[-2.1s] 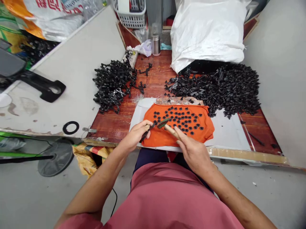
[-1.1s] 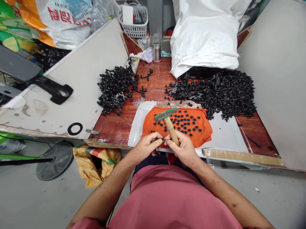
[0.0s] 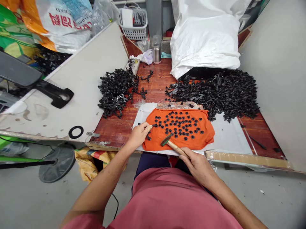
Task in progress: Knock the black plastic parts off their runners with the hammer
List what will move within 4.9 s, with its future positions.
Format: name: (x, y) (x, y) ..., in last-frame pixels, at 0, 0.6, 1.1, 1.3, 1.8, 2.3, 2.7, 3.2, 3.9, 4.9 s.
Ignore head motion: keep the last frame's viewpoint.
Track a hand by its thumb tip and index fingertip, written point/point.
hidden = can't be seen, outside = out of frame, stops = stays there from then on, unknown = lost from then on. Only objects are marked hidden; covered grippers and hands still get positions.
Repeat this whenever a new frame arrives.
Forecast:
wooden-handled hammer: (178, 150) (178, 150) (176, 146) (176, 147) (168, 131) (175, 125) (181, 133) (172, 135) (173, 134) (196, 140)
black plastic runner: (149, 131) (148, 131) (148, 131) (148, 132) (148, 131) (148, 131) (148, 134) (151, 138) (150, 138) (149, 121)
left hand: (151, 126)/(148, 132) (151, 126)/(148, 132) (151, 125)/(149, 132) (151, 126)/(149, 132) (151, 126)/(149, 132) (151, 125)/(149, 132) (153, 128)/(150, 134) (154, 131)/(151, 138) (148, 140)/(155, 138) (155, 114)/(150, 115)
right hand: (181, 155)/(177, 154) (181, 154)/(175, 150) (180, 151)/(172, 145) (181, 150)/(173, 144) (174, 137)/(168, 124) (179, 134)/(175, 120) (186, 142)/(182, 128) (182, 143)/(175, 129) (182, 143)/(173, 130) (199, 148)/(195, 134)

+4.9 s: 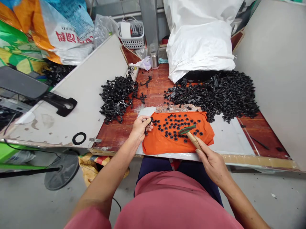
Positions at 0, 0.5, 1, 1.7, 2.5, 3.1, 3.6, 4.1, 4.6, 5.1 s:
wooden-handled hammer: (195, 142) (194, 142) (169, 124) (168, 126) (217, 131) (227, 136) (228, 134) (227, 133) (227, 132) (230, 137)
black plastic runner: hidden hidden hidden hidden hidden hidden hidden hidden (198, 77) (155, 118)
right hand: (198, 150)/(194, 136) (198, 149)/(194, 136) (175, 131)/(170, 120) (173, 131)/(169, 119) (219, 138)/(217, 125) (229, 137)/(232, 133) (229, 138)/(231, 131) (228, 138)/(230, 131) (230, 138)/(229, 131) (232, 141)/(237, 144)

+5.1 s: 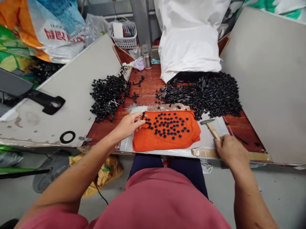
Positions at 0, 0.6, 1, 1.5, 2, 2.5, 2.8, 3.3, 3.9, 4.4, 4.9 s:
wooden-handled hammer: (215, 134) (200, 145) (195, 144) (168, 135) (169, 134) (184, 137) (189, 142) (186, 142) (184, 143) (182, 141) (179, 136)
black plastic runner: (143, 117) (151, 138) (152, 140) (152, 140) (152, 141) (150, 133) (151, 134) (151, 130) (155, 134) stops
left hand: (148, 122)/(148, 120) (152, 133)/(149, 141) (153, 134)/(149, 141) (153, 136)/(150, 142) (153, 136)/(150, 143) (148, 136)/(152, 131) (152, 136)/(152, 138) (152, 134)/(153, 132) (155, 136)/(155, 136) stops
right hand: (216, 138)/(221, 141) (202, 153)/(198, 144) (198, 153)/(193, 144) (175, 144)/(169, 130) (174, 145)/(168, 132) (187, 145)/(185, 131) (191, 150)/(189, 137) (189, 150)/(186, 136) (188, 151)/(184, 138) (187, 149)/(183, 136) (184, 146)/(180, 132)

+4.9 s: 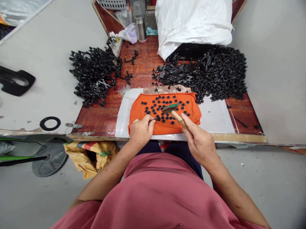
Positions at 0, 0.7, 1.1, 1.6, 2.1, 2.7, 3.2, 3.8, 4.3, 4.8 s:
wooden-handled hammer: (180, 120) (170, 125) (173, 124) (185, 123) (177, 124) (195, 129) (187, 140) (187, 139) (188, 138) (183, 124)
black plastic runner: (153, 118) (153, 119) (149, 128) (156, 124) (165, 132) (158, 129) (161, 129) stops
left hand: (153, 121)/(152, 121) (153, 121)/(152, 122) (146, 127)/(158, 126) (148, 122)/(150, 122) (159, 136)/(162, 129) (156, 119)/(155, 121) (160, 119)/(158, 122) stops
right hand: (185, 130)/(181, 115) (178, 132)/(172, 119) (179, 131)/(173, 118) (183, 130)/(181, 120) (171, 132)/(170, 130) (196, 137)/(190, 131) (191, 147)/(186, 136) (191, 146)/(187, 135) (192, 144)/(188, 132) (186, 134)/(182, 119)

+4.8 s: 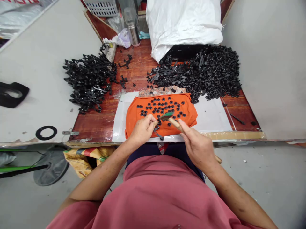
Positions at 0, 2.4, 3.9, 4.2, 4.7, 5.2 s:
wooden-handled hammer: (178, 125) (206, 120) (204, 120) (204, 121) (209, 122) (172, 126)
black plastic runner: hidden hidden (135, 102) (131, 121) (137, 122) (162, 137)
left hand: (156, 122)/(154, 125) (132, 71)/(140, 68) (141, 97)/(138, 103) (136, 118)/(132, 122) (138, 117)/(140, 115) (162, 135)/(162, 134)
right hand: (182, 135)/(177, 120) (206, 126)/(206, 118) (204, 126)/(204, 118) (204, 126)/(206, 118) (205, 126)/(206, 120) (168, 133)/(166, 133)

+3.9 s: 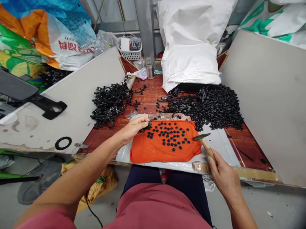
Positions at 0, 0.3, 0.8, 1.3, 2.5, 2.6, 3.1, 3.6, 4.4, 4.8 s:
wooden-handled hammer: (208, 150) (209, 151) (215, 153) (177, 154) (203, 166) (200, 166) (199, 165) (199, 165) (181, 150) (178, 150)
black plastic runner: (146, 127) (138, 143) (144, 145) (167, 164) (154, 152) (156, 151) stops
left hand: (152, 123)/(148, 127) (143, 140)/(139, 144) (147, 140)/(148, 138) (167, 161)/(166, 161) (154, 144)/(151, 153) (158, 143)/(154, 150) (160, 143)/(155, 150) stops
right hand: (209, 157)/(209, 149) (209, 157)/(211, 148) (210, 157)/(211, 151) (172, 160)/(171, 160) (201, 172)/(196, 169) (200, 173)/(196, 171) (200, 172)/(195, 168) (199, 171)/(195, 168) (187, 160)/(182, 145) (184, 161)/(180, 146)

